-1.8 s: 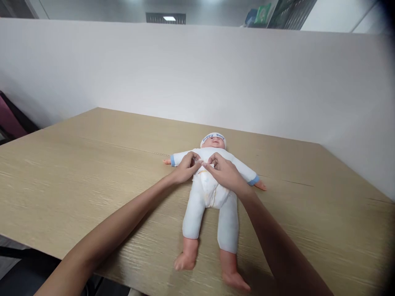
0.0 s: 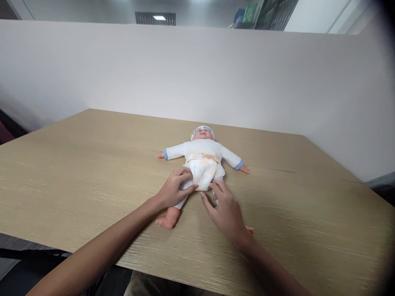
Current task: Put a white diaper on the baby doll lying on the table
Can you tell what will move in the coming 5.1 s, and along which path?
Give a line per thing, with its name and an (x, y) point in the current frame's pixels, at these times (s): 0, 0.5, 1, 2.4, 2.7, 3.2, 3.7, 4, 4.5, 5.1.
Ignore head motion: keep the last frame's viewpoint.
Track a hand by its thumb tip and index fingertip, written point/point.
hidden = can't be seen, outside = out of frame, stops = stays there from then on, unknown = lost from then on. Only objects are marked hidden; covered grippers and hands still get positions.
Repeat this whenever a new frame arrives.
baby doll in white outfit: (203, 164) (203, 164) (203, 164) (203, 164) (203, 164) (203, 164) (211, 181) outside outside outside
white diaper with orange print: (204, 171) (203, 171) (202, 172) (202, 175) (203, 175) (204, 173) (214, 192) outside outside outside
left hand: (198, 185)/(193, 185) (198, 184)/(192, 186) (197, 185)/(191, 184) (193, 175)/(194, 177) (193, 175)/(193, 176) (179, 167)/(178, 158) (185, 168)/(177, 161) outside/(171, 290) outside outside
right hand: (205, 192)/(205, 188) (204, 192)/(204, 189) (204, 190)/(208, 188) (209, 183)/(211, 186) (211, 182)/(215, 184) (236, 179)/(237, 172) (228, 164)/(226, 160) (256, 246)/(240, 221) outside outside

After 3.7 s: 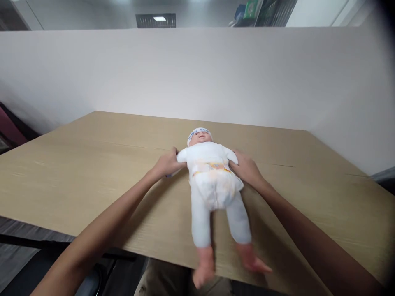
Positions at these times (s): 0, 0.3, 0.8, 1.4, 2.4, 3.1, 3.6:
baby doll in white outfit: (212, 174) outside outside outside outside stops
white diaper with orange print: (215, 186) outside outside outside outside outside outside
left hand: (187, 164)/(180, 157) outside/(176, 271) outside outside outside outside outside
right hand: (229, 159)/(227, 155) (253, 231)/(239, 210) outside outside outside outside outside

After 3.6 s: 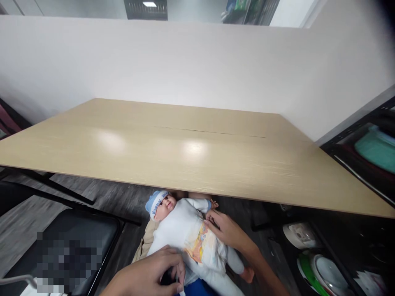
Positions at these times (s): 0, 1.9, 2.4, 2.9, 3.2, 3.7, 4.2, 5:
baby doll in white outfit: (193, 238) (180, 234) (179, 240) (177, 237) (177, 239) (172, 243) (189, 237) (209, 191)
white diaper with orange print: (206, 248) hidden (212, 214) (209, 213) (207, 212) (208, 227) stops
left hand: (176, 291)/(180, 283) (227, 253)/(222, 228) (224, 275)/(224, 249) (225, 279)/(221, 250) (224, 287)/(221, 252) (216, 284)/(217, 257) unknown

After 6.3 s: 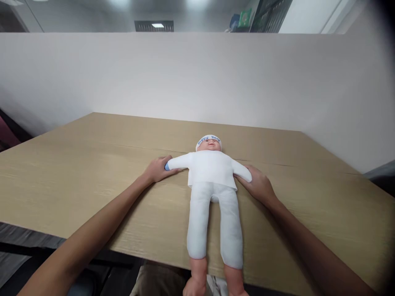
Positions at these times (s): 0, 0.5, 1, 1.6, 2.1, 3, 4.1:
baby doll in white outfit: (213, 187) (211, 158) stops
white diaper with orange print: (216, 286) (216, 286) (216, 286) (216, 286) (216, 286) (213, 289) (208, 256)
left hand: (180, 169)/(172, 165) (180, 147)/(175, 140) (179, 148)/(174, 143) (177, 161)/(167, 149) (179, 229)/(175, 203) outside outside
right hand: (237, 174)/(240, 170) (234, 154)/(237, 146) (233, 153)/(242, 143) (235, 173)/(249, 164) (241, 247)/(238, 220) outside outside/(252, 293)

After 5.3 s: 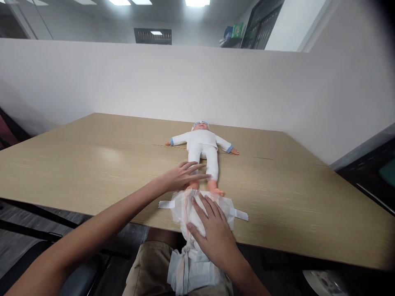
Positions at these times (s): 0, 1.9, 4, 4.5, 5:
baby doll in white outfit: (202, 148) (199, 137) (197, 158) stops
white diaper with orange print: (197, 234) hidden (200, 153) (199, 167) (195, 172)
left hand: (188, 182)/(208, 176) (217, 143)/(219, 134) (196, 131)/(194, 136) (190, 140)/(187, 145) (215, 154)/(213, 151)

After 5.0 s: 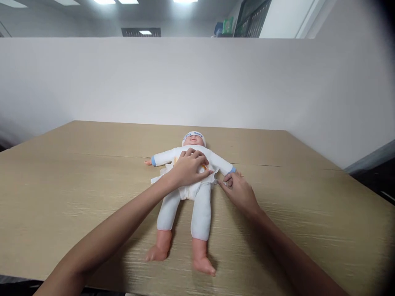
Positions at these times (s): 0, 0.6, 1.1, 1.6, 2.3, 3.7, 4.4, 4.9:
left hand: (212, 170)/(208, 164) (212, 177)/(207, 164) (210, 177)/(207, 160) (173, 165)/(173, 161) (160, 164)/(154, 172) (179, 201)/(178, 202) (184, 191)/(175, 194) (184, 192)/(178, 193)
right hand: (220, 179)/(225, 182) (218, 164)/(226, 175) (207, 170)/(204, 165) (206, 175)/(198, 164) (176, 165)/(177, 161) (194, 203)/(189, 205) (191, 196)/(193, 199) (191, 200)/(195, 200)

